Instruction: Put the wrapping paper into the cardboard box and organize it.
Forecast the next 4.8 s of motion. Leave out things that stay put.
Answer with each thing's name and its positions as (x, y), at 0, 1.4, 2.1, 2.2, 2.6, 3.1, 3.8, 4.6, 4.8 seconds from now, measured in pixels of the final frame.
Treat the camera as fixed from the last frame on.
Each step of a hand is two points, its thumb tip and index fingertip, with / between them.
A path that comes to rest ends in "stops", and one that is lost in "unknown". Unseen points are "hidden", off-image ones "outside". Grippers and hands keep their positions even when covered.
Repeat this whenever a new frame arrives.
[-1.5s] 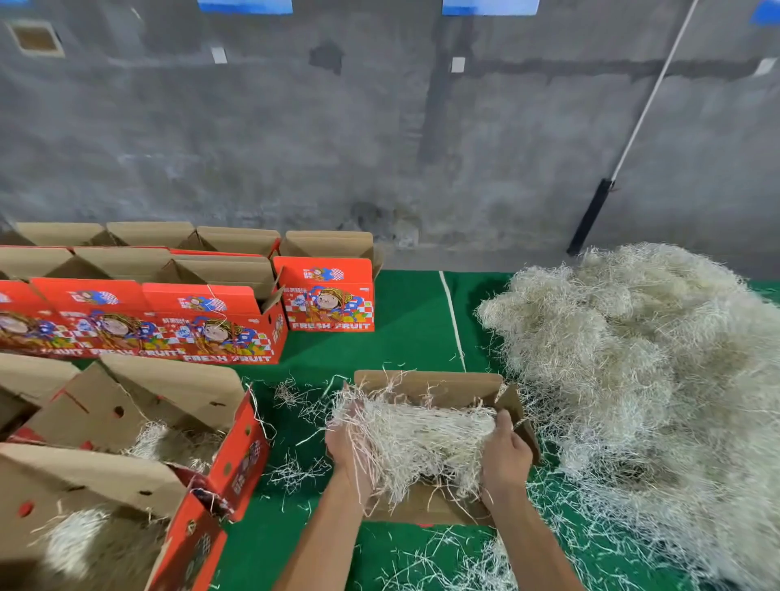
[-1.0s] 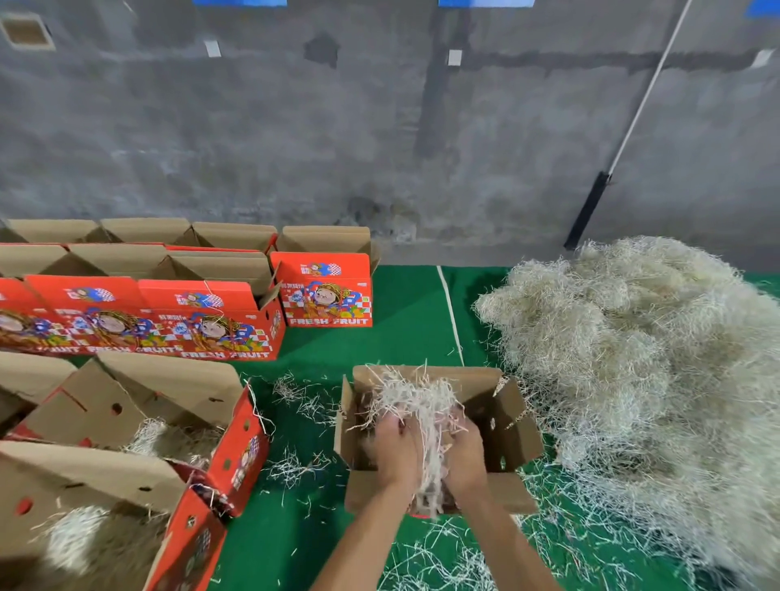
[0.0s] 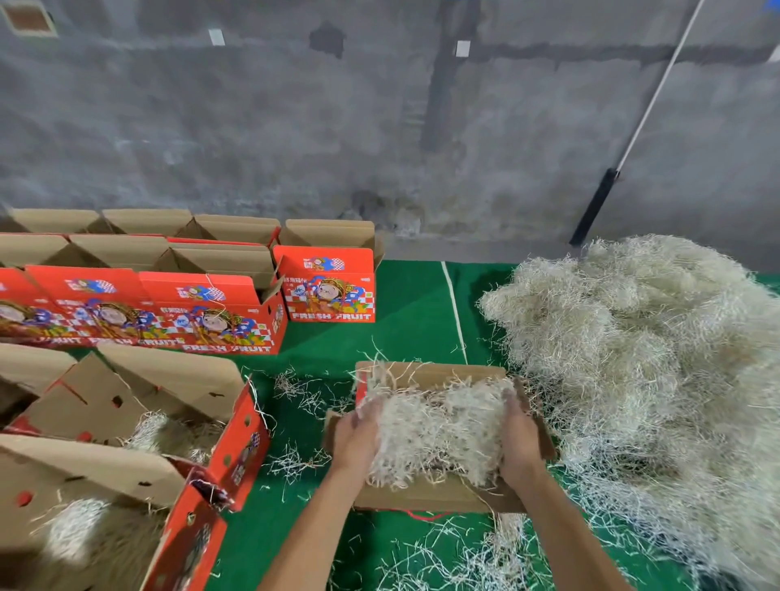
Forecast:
red cardboard fruit box: (439, 445) (442, 481) (449, 490) (447, 484) (447, 486) (442, 504) (446, 519) (443, 523) (443, 512)
bunch of shredded paper: (436, 433) (427, 464) (427, 468) (426, 464) (427, 471) (426, 477) (414, 479) (412, 492) (416, 482)
left hand: (377, 398)/(373, 410) (393, 480)/(395, 467) (388, 484)/(412, 440) (393, 479)/(406, 453) (396, 481)/(399, 464) (396, 500)/(393, 491) (378, 494)/(393, 456) (396, 461)/(377, 464) (396, 462)/(377, 433)
right hand: (507, 391)/(493, 416) (468, 476)/(462, 472) (447, 485)/(449, 447) (441, 485)/(447, 458) (466, 498)/(466, 459) (464, 520)/(461, 515) (446, 498)/(430, 481) (414, 470)/(434, 451) (429, 467)/(446, 456)

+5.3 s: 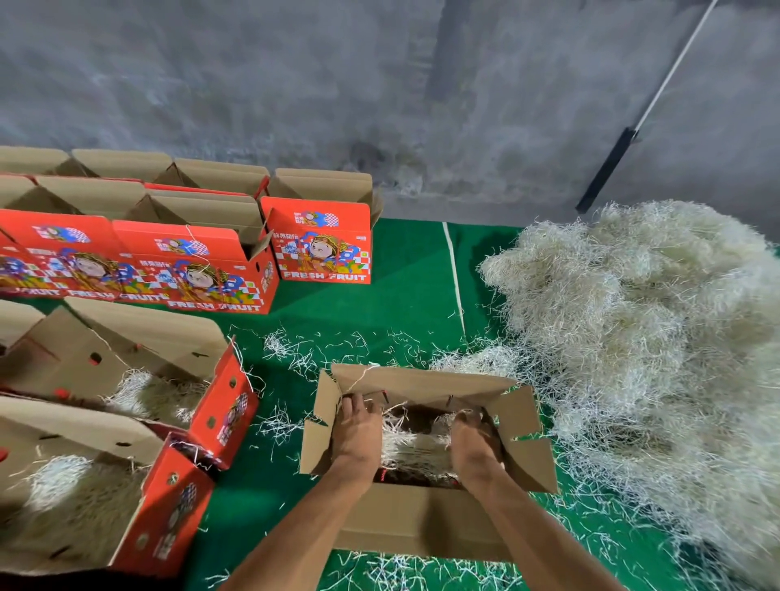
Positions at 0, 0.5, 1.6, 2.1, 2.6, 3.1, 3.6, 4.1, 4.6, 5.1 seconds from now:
red cardboard fruit box: (427, 461) (430, 463) (432, 456) (434, 466) (428, 470) (430, 473) (435, 470) (438, 474) (434, 457) (431, 464)
left hand: (353, 434)/(368, 392) (396, 466)/(398, 459) (372, 445)/(386, 426) (374, 452)/(377, 442) (372, 451)/(377, 441) (361, 463)/(364, 448) (390, 455)/(387, 449) (375, 480)/(370, 479) (376, 460)/(376, 427) (384, 448)/(390, 433)
right hand: (471, 429)/(453, 454) (436, 413)/(436, 426) (455, 452)/(451, 444) (437, 453)/(431, 441) (450, 453)/(449, 435) (433, 471)/(443, 449) (404, 448)/(406, 452) (467, 426)/(464, 427) (436, 444)/(430, 430) (432, 445)/(421, 434)

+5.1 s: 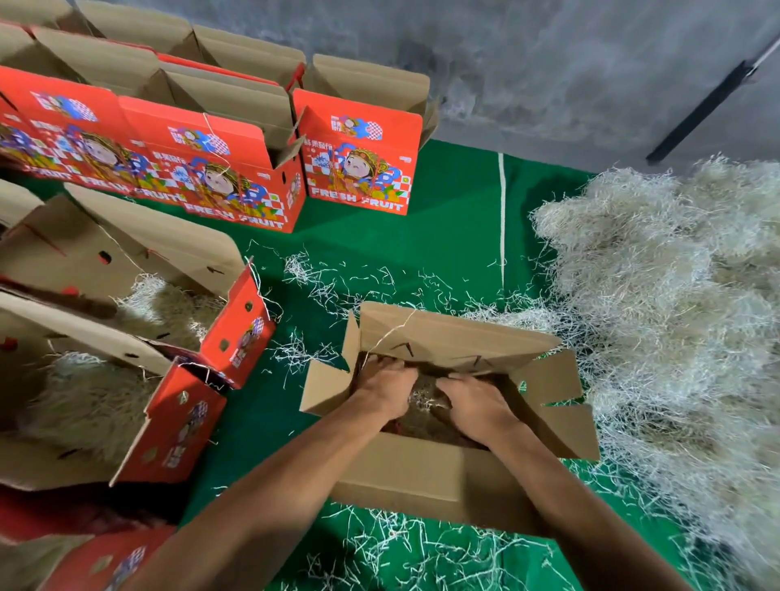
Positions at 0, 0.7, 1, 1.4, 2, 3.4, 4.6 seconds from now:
red cardboard fruit box: (448, 420) (455, 428) (454, 429) (453, 437) (456, 425) (456, 447) (434, 411)
bunch of shredded paper: (425, 406) (435, 410) (425, 412) (421, 420) (418, 438) outside outside
left hand: (402, 397)/(409, 381) (397, 417)/(402, 413) (389, 416)/(383, 412) (394, 409)/(397, 392) (394, 407)/(394, 398) (467, 438)/(446, 437) (458, 454)/(472, 453)
right hand: (453, 402)/(442, 388) (436, 442)/(435, 433) (459, 441)/(460, 438) (455, 424)/(455, 400) (465, 404)/(458, 396) (514, 460)/(540, 431) (506, 408)/(503, 414)

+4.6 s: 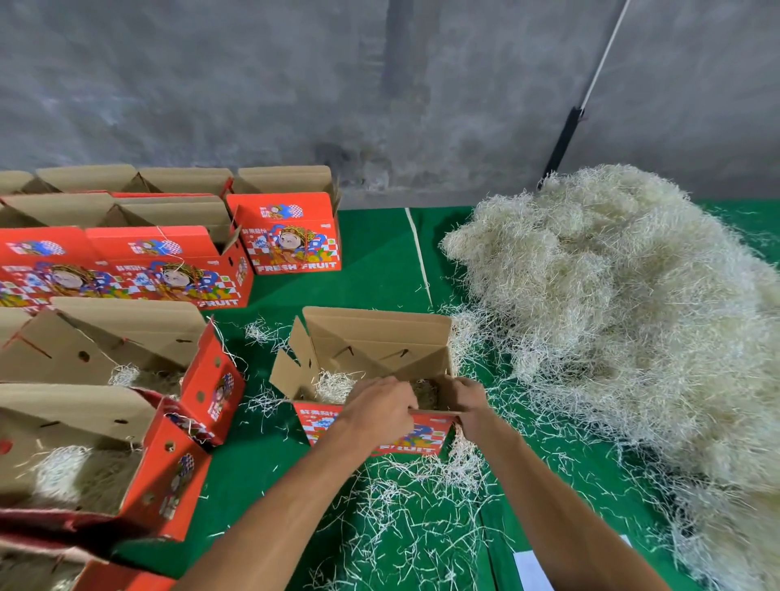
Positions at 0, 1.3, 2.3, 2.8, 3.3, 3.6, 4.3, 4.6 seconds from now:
red cardboard fruit box: (372, 384) (180, 287) outside outside outside outside outside hidden
red cardboard fruit box: (173, 256) (173, 256) (173, 256) (167, 253) (189, 268) (236, 298) (365, 371) (367, 393)
left hand: (398, 412)/(412, 413) (125, 294)/(126, 295) outside (38, 250)/(52, 255) (129, 258)/(143, 248) (202, 286)/(203, 297) (399, 392)/(387, 413) (408, 413)/(402, 423)
right hand: (436, 379)/(439, 388) (227, 285)/(227, 290) outside (127, 232)/(128, 215) (203, 259)/(213, 263) (247, 298)/(250, 302) (412, 422)/(422, 425) (414, 475)/(420, 444)

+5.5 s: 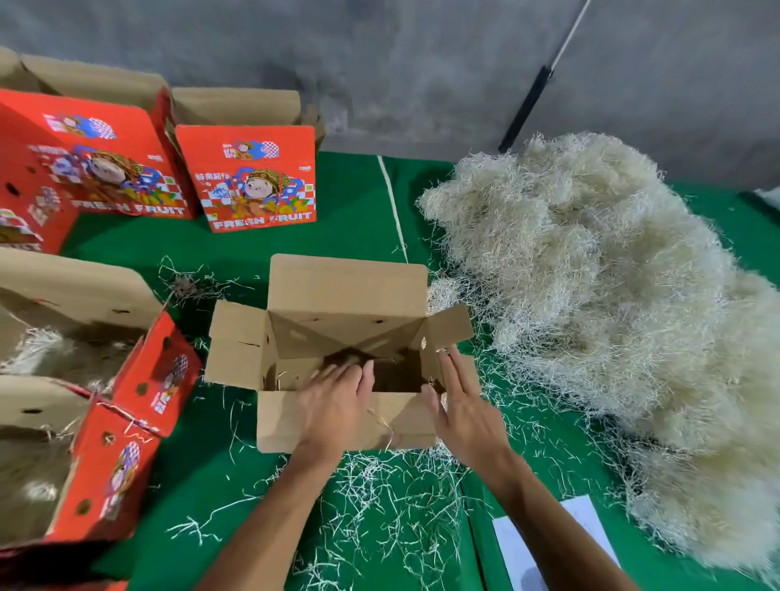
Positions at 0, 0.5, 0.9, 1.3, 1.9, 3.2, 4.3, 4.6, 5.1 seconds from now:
red cardboard fruit box: (345, 356) (386, 351) (371, 383) stops
bunch of shredded paper: hidden hidden hidden (537, 257) (540, 249) (401, 259) (346, 291) (326, 288) (355, 308)
left hand: (364, 364)/(357, 389) (503, 341)/(499, 342) (561, 291)/(561, 271) (561, 230)/(515, 198) (534, 233)/(504, 226) (356, 194)/(360, 189) (319, 266)/(304, 245) (284, 244)/(277, 247) (350, 255)/(317, 265)
right hand: (426, 389)/(444, 352) (493, 358)/(493, 335) (551, 296)/(570, 266) (535, 268)/(561, 236) (546, 247)/(566, 228) (429, 209)/(429, 197) (375, 241)/(373, 274) (409, 235)/(386, 265) (366, 262)/(362, 293)

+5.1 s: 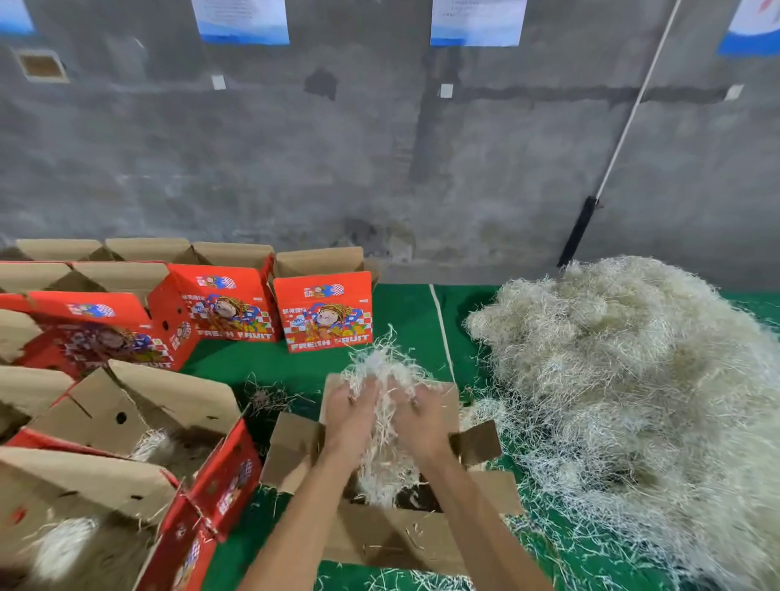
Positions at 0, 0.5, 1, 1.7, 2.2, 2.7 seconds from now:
bunch of shredded paper: (384, 420) (386, 437) (389, 437) (392, 445) (382, 445) (380, 444)
left hand: (379, 375)/(358, 383) (354, 375)/(333, 390) (303, 396)/(293, 404) (364, 429)/(335, 401) (373, 428)/(363, 427) (311, 406)/(314, 418)
right hand: (391, 381)/(390, 407) (432, 390)/(437, 422) (491, 396)/(481, 407) (433, 404)/(434, 431) (427, 430)/(423, 426) (453, 421)/(450, 414)

